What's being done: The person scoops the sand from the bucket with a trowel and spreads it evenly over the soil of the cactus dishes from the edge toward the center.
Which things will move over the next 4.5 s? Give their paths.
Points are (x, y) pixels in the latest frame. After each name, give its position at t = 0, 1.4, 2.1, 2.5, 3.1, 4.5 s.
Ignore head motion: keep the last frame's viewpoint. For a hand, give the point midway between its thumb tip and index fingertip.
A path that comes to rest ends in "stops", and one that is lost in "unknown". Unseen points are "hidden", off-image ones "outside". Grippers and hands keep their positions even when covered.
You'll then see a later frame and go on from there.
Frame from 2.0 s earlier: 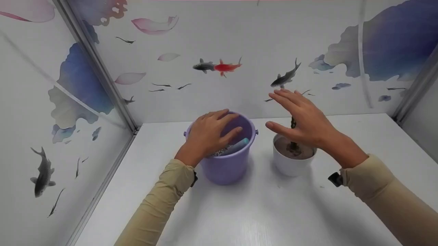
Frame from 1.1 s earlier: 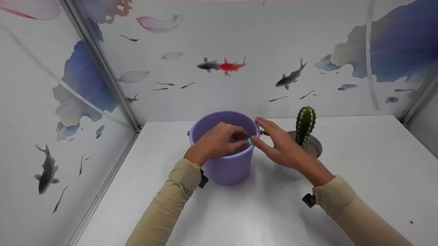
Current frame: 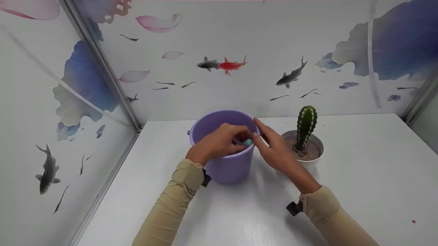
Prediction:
light blue trowel: (240, 144) (219, 137) (212, 141) (211, 141) (210, 146) (219, 146)
left hand: (253, 144) (223, 123) (217, 129) (211, 132) (208, 144) (222, 144)

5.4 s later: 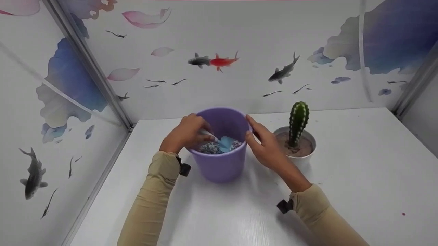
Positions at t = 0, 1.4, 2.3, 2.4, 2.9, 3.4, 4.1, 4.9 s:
light blue trowel: (217, 140) (214, 129) (219, 122) (222, 122) (235, 121) (242, 123) (251, 125) (254, 125)
left hand: (217, 138) (209, 129) (213, 123) (216, 122) (228, 121) (237, 123) (248, 123) (252, 123)
right hand: (249, 125) (249, 124) (255, 128) (260, 127) (302, 127) (308, 132) (299, 143) (299, 143)

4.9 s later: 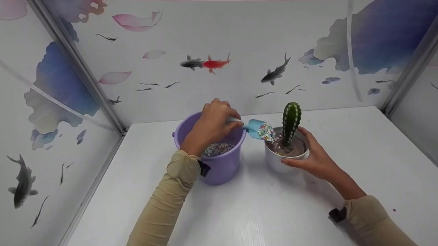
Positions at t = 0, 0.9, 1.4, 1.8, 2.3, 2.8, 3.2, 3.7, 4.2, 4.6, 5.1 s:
light blue trowel: (247, 126) (250, 126) (252, 126) (253, 126) (256, 123) (255, 121) (246, 119) (225, 116) (204, 119) (202, 126) (200, 133)
left hand: (245, 124) (249, 123) (251, 124) (252, 122) (253, 121) (251, 118) (241, 119) (218, 118) (197, 121) (196, 127) (198, 131)

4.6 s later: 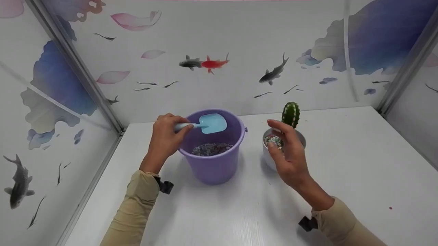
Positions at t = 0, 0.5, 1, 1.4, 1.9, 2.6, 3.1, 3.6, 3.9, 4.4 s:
light blue trowel: (201, 126) (199, 132) (196, 139) (196, 147) (198, 149) (200, 149) (206, 147) (208, 145) (210, 144) (211, 140)
left hand: (195, 126) (197, 131) (195, 135) (194, 139) (196, 144) (202, 149) (208, 148) (210, 146) (209, 144) (209, 140)
right hand: (272, 134) (243, 129) stops

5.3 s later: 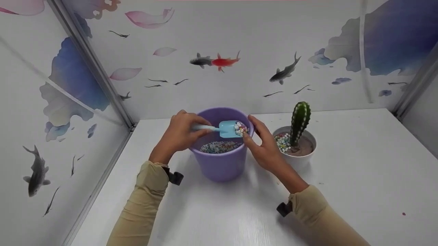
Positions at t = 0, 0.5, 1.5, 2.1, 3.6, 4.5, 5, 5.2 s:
light blue trowel: (219, 129) (220, 125) (230, 121) (237, 120) (256, 122) (261, 123) (263, 122) (266, 121)
left hand: (215, 131) (215, 128) (225, 123) (232, 122) (253, 122) (257, 121) (261, 120) (262, 119)
right hand: (249, 126) (250, 127) (307, 126) (309, 131) unknown

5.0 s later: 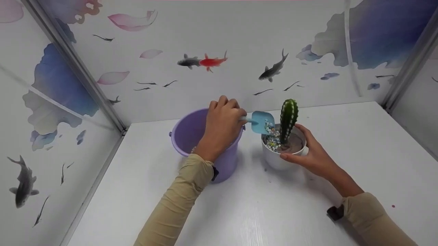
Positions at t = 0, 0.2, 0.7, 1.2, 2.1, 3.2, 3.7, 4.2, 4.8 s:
light blue trowel: (252, 121) (255, 120) (258, 117) (253, 116) (230, 116) (195, 130) (197, 134) (197, 142) (195, 147)
left hand: (249, 119) (251, 118) (254, 116) (248, 116) (225, 119) (191, 132) (194, 135) (194, 139) (190, 135)
right hand: (291, 139) (291, 139) (291, 140) (291, 139) (290, 139) (301, 124) (253, 132) (240, 128) (240, 124)

